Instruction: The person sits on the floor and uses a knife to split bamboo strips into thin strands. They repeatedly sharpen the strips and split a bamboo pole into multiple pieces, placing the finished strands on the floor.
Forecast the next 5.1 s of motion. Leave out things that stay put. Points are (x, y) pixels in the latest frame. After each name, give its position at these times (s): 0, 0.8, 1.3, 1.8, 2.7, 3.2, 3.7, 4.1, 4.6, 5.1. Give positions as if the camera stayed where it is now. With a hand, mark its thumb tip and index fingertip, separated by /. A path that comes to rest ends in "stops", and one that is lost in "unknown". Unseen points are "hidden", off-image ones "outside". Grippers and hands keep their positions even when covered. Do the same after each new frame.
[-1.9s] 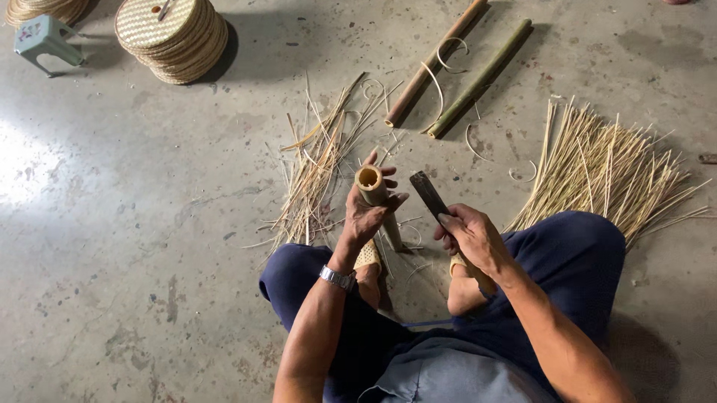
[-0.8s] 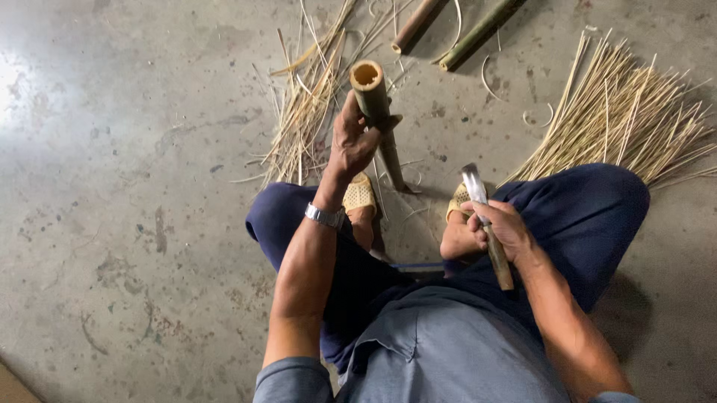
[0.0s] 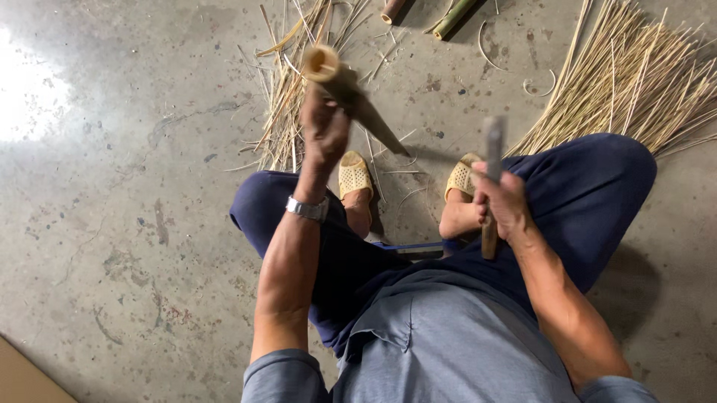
knife with wooden handle: (492, 186) (648, 155) (563, 161) (486, 166) (475, 189) (504, 187) (470, 172) (468, 170) (467, 170) (464, 180)
green bamboo pole: (356, 103) (423, 144) (419, 159) (409, 169) (410, 147) (425, 145) (438, 150) (437, 149) (442, 153) (430, 160)
left hand: (348, 95)/(348, 69) (281, 143)/(297, 138) (343, 146)/(356, 152) (394, 167)/(397, 144) (411, 150)/(404, 122) (423, 154)/(419, 122) (448, 163)/(441, 133) (449, 164)/(441, 133) (452, 169)/(438, 135) (448, 170)/(435, 142)
right hand: (479, 175)/(473, 169) (649, 147)/(623, 121) (487, 192)/(511, 147) (430, 202)/(435, 156) (486, 166)/(465, 160) (499, 183)/(484, 185) (466, 191)/(482, 201) (463, 190)/(479, 198) (478, 212)/(486, 199) (468, 207)/(480, 214)

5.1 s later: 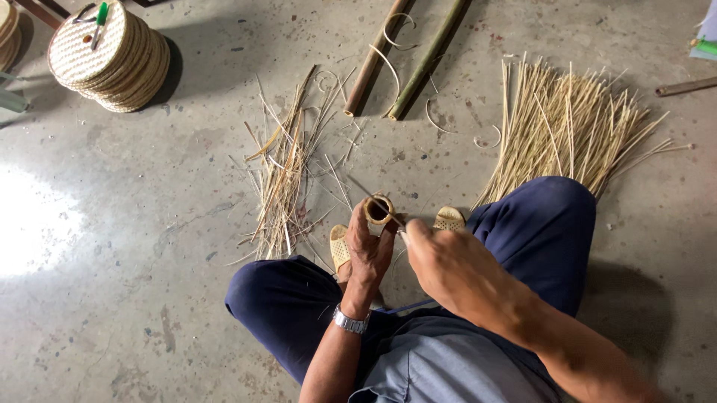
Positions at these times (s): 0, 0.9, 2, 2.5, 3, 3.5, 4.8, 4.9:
knife with wooden handle: (399, 223) (399, 232) (401, 231) (403, 227) (442, 197) (439, 136) stops
green bamboo pole: (379, 213) (382, 215) hidden (384, 225) (394, 191) (396, 166) (392, 168) (394, 175)
left hand: (397, 218)/(378, 197) (402, 217)/(373, 201) (459, 167)/(394, 47) (459, 150)/(441, 58) (411, 207)/(381, 174) (411, 171)/(392, 156) (394, 167)/(370, 145) (383, 165)/(366, 146)
right hand: (408, 245)/(420, 248) (415, 256)/(423, 254) (413, 254)/(419, 253) (422, 260)/(426, 240) (418, 189)/(434, 207) (429, 137)/(443, 138) (413, 130)/(430, 152) (414, 131)/(432, 152)

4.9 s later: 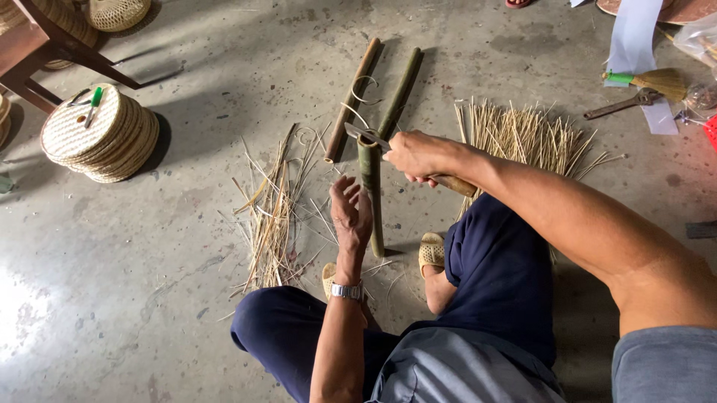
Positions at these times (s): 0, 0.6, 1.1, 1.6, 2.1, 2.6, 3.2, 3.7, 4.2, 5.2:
knife with wooden handle: (408, 160) (412, 199) (415, 150) (410, 145) (400, 167) (394, 200) (421, 181) (432, 249) (428, 244) (386, 216)
green bamboo pole: (373, 195) (380, 210) (385, 190) (384, 187) (380, 181) (375, 179) (367, 181) (345, 202) (352, 218) (351, 230)
green bamboo half: hidden hidden hidden hidden hidden hidden (414, 155) (386, 156) stops
left hand: (363, 191)/(345, 175) (381, 178)/(382, 158) (403, 127)/(402, 117) (396, 121)/(398, 113) (394, 123)/(390, 111) (388, 131)/(385, 115) (380, 137)/(372, 133) (328, 188)/(317, 179) (352, 213)/(319, 184) (353, 227)/(345, 207)
right hand: (385, 154)/(403, 171) (392, 186)/(402, 193) (410, 149)/(423, 158) (400, 141)/(416, 156) (396, 177)/(402, 178) (386, 200)/(396, 211) (418, 182)/(423, 191) (413, 245)/(424, 255) (410, 243)/(421, 249) (362, 233)/(365, 208)

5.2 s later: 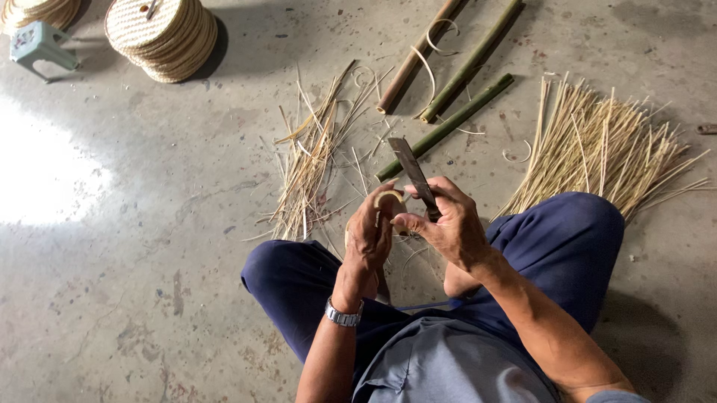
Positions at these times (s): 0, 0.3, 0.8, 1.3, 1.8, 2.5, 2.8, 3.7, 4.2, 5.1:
knife with wooden handle: (430, 206) (426, 212) (418, 218) (410, 231) (406, 235) (403, 254) stops
green bamboo pole: (389, 210) (396, 216) (395, 215) (395, 217) (393, 222) (388, 237) (387, 237) (387, 234) stops
left hand: (392, 207)/(389, 183) (400, 222)/(397, 195) (397, 216)/(393, 199) (398, 217)/(394, 200) (397, 220)/(394, 207) (389, 233)/(386, 216) stops
right hand: (400, 218)/(410, 191) (402, 216)/(404, 199) (416, 225)/(417, 222) (410, 245)/(418, 241) (409, 247)/(415, 240) (406, 263)/(406, 251) stops

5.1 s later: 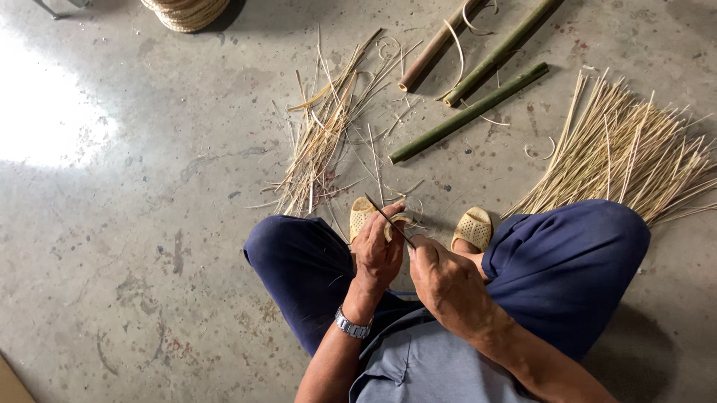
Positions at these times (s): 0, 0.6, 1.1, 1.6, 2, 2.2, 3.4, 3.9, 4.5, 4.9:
knife with wooden handle: (411, 244) (413, 211) (425, 206) (439, 190) (446, 168) (449, 159) (451, 161) (440, 171) (413, 215) (427, 222)
green bamboo pole: (395, 224) (399, 198) (410, 199) (421, 193) (418, 173) (419, 162) (430, 169) (428, 163) (408, 172) (386, 184)
left hand: (401, 220)/(398, 203) (395, 213)/(391, 187) (512, 94)/outside (376, 117)/(358, 72) (432, 194)/(420, 173) (428, 181)/(423, 175) (441, 115)/(432, 101) (440, 105)/(433, 101) (416, 123)/(410, 120) (386, 130)/(383, 123)
right hand: (412, 256)/(417, 247) (417, 226)/(424, 226) (434, 224)/(435, 215) (444, 205)/(454, 202) (445, 175)/(452, 185) (450, 166)/(456, 164) (445, 159)/(447, 167) (437, 172)/(438, 180) (403, 210)/(408, 226) (416, 208)/(415, 222)

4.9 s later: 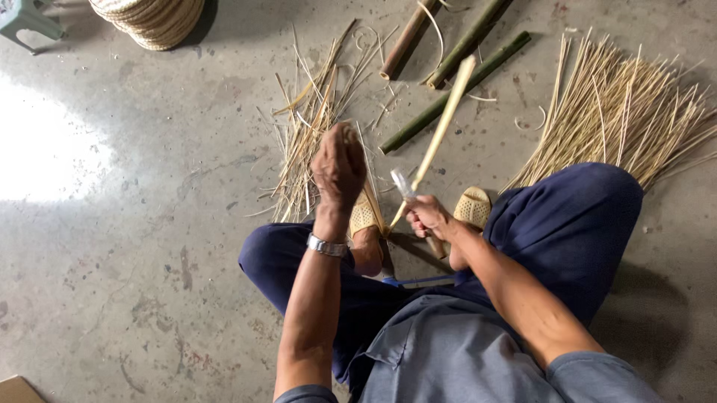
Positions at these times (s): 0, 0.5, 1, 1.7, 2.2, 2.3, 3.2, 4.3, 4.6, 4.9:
knife with wooden handle: (418, 213) (433, 200) (441, 193) (386, 214) (383, 211) (379, 217) (380, 230) (376, 237) stops
green bamboo pole: (364, 185) (359, 167) (368, 182) (366, 201) (371, 198) (370, 203) (359, 213) stops
left hand: (356, 130)/(353, 124) (330, 152)/(327, 144) (354, 152)/(354, 140) (373, 193)/(370, 179) (376, 196)/(372, 183) (372, 201)/(371, 188) (371, 210)/(362, 197) (366, 215)/(356, 201) stops
right hand: (405, 200)/(406, 214) (425, 183)/(419, 197) (432, 184)/(431, 195) (382, 223)/(384, 217) (383, 225)/(385, 210) (386, 228)/(384, 207) (380, 244)/(381, 233) (384, 247)/(378, 219) stops

